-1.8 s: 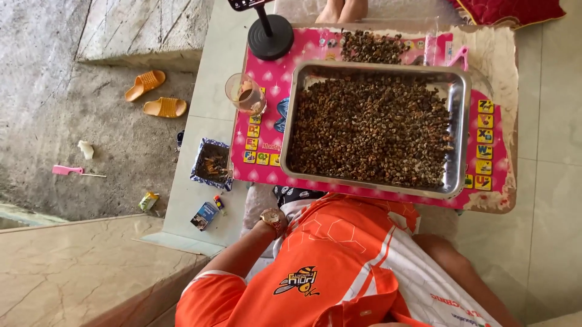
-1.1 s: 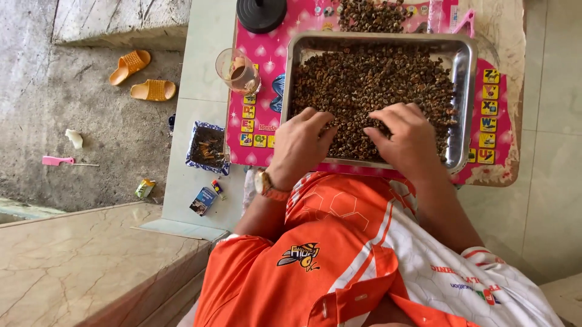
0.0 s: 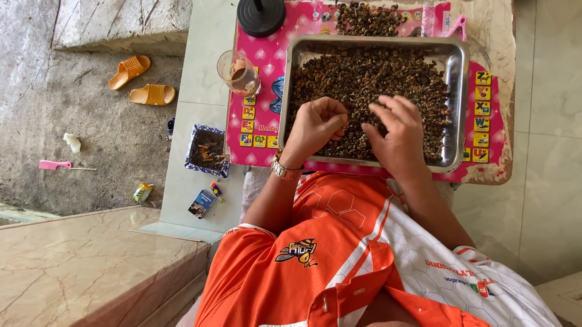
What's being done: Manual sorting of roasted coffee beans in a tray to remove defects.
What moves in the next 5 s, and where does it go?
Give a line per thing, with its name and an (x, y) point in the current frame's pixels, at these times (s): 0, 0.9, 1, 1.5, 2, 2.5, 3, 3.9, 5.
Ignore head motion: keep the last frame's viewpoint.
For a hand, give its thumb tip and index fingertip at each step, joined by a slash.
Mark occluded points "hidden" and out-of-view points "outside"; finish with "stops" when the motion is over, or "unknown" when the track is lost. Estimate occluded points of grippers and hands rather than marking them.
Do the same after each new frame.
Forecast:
stainless steel tray of coffee beans: (374, 102) (374, 102) (374, 102) (374, 102) (374, 102) (380, 99) (379, 98) (364, 119) (364, 119)
left hand: (343, 119)/(345, 116) (348, 131)/(340, 131) (350, 133)/(342, 130) (348, 113)/(355, 118) (354, 129)/(348, 126) (301, 120)/(296, 118) (316, 162)/(313, 157) (361, 35)/(352, 48) (354, 96)/(357, 93)
right hand: (362, 121)/(371, 105) (360, 135)/(361, 119) (361, 139)/(362, 124) (372, 122)/(374, 121) (366, 123)/(369, 126) (354, 150)/(365, 143) (360, 169)/(368, 158) outside/(388, 24) (371, 89)/(375, 86)

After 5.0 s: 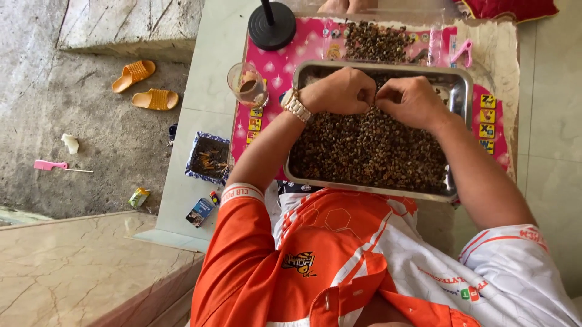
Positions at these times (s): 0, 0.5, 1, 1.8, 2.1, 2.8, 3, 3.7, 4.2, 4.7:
left hand: (364, 109)/(367, 106) (360, 127)/(353, 124) (360, 108)/(371, 110) (363, 117)/(354, 120) (370, 125)/(371, 123) (370, 110)/(357, 115) (362, 109)/(361, 115) (362, 129)/(351, 132) (366, 105)/(371, 111) (363, 127)/(357, 128)
right hand: (380, 103)/(384, 101) (377, 130)/(379, 125) (410, 101)/(404, 100) (379, 116)/(380, 120) (404, 98)/(398, 106) (382, 126)/(381, 128) (413, 111)/(402, 114) (375, 135)/(377, 131) (407, 99)/(403, 107) (374, 138)/(373, 125)

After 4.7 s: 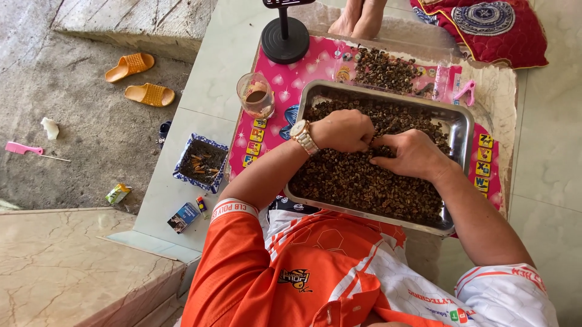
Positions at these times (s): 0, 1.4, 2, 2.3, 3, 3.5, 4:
left hand: (365, 146)/(359, 147) (380, 131)/(373, 135) (358, 143)/(359, 139) (380, 130)/(370, 136) (360, 150)/(355, 146) (373, 122)/(373, 130) (358, 143)/(351, 146)
right hand: (375, 158)/(375, 146) (400, 147)/(395, 155) (386, 151)/(381, 143) (381, 153)/(381, 143) (400, 126)/(403, 139) (380, 152)/(381, 141) (376, 167)/(381, 160)

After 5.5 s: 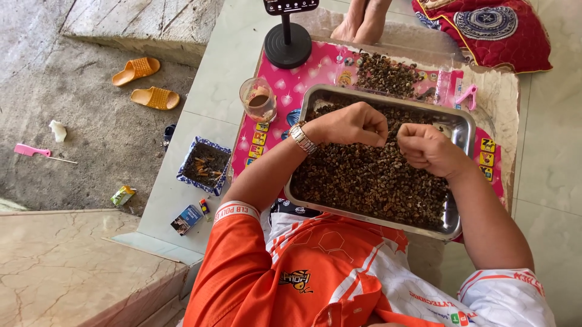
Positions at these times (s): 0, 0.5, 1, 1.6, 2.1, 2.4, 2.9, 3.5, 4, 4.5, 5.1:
left hand: (383, 144)/(383, 146) (374, 141)/(367, 143) (363, 155)/(360, 156) (361, 169)/(359, 164) (372, 152)/(355, 155) (375, 146)/(355, 148) (374, 118)/(366, 129) (357, 159)/(349, 158) (367, 121)/(366, 130) (354, 165)/(349, 162) (351, 165)/(342, 165)
right hand: (401, 136)/(403, 149) (384, 148)/(382, 146) (378, 169)/(380, 164) (387, 140)/(398, 163) (379, 166)/(377, 159) (380, 164)/(375, 156) (380, 159)/(375, 156) (376, 168)/(373, 166) (406, 138)/(397, 143) (374, 165)/(375, 161) (374, 166)/(379, 166)

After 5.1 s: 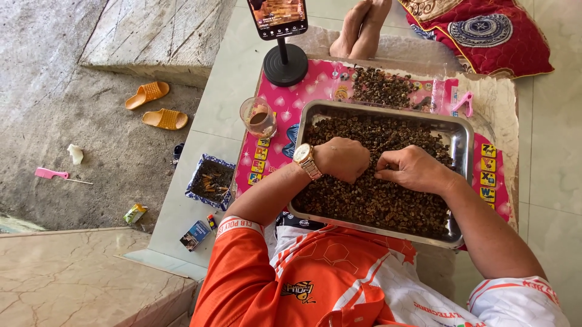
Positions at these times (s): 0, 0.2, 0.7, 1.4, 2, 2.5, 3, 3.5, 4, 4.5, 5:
left hand: (354, 175)/(344, 175) (364, 169)/(354, 171) (382, 135)/(361, 143) (412, 57)/(407, 79) (355, 186)/(345, 177) (368, 166)/(371, 168) (362, 168)/(361, 153) (372, 165)/(364, 164) (363, 179)/(362, 167) (374, 159)/(371, 164) (356, 156)/(352, 149)
right hand: (376, 175)/(381, 175) (380, 162)/(386, 173) (389, 146)/(404, 168) (415, 65)/(406, 77) (371, 191)/(374, 169) (383, 166)/(383, 171) (382, 159)/(383, 159) (375, 174)/(380, 173) (375, 166)/(376, 163) (379, 165)/(383, 172) (380, 160)/(380, 149)

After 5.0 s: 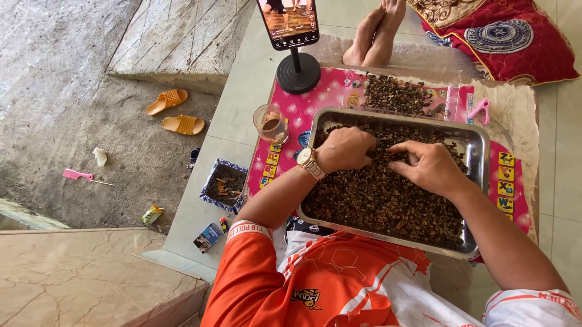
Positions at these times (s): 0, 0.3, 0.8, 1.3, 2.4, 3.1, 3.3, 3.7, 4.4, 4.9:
left hand: (368, 162)/(364, 154) (376, 158)/(370, 159) (379, 156)/(370, 155) (382, 170)/(373, 166) (374, 180)/(363, 173) (370, 166)/(364, 162) (369, 166)/(361, 169) (384, 147)/(381, 158) (382, 182)/(379, 184) (379, 173)/(376, 170)
right hand: (393, 166)/(393, 155) (390, 176)/(391, 165) (391, 166)/(394, 166) (426, 142)/(417, 148) (411, 146)/(423, 163) (389, 180)/(394, 177) (390, 173)/(394, 176) (424, 148)/(412, 158) (390, 173)/(395, 171) (388, 181)/(391, 177)

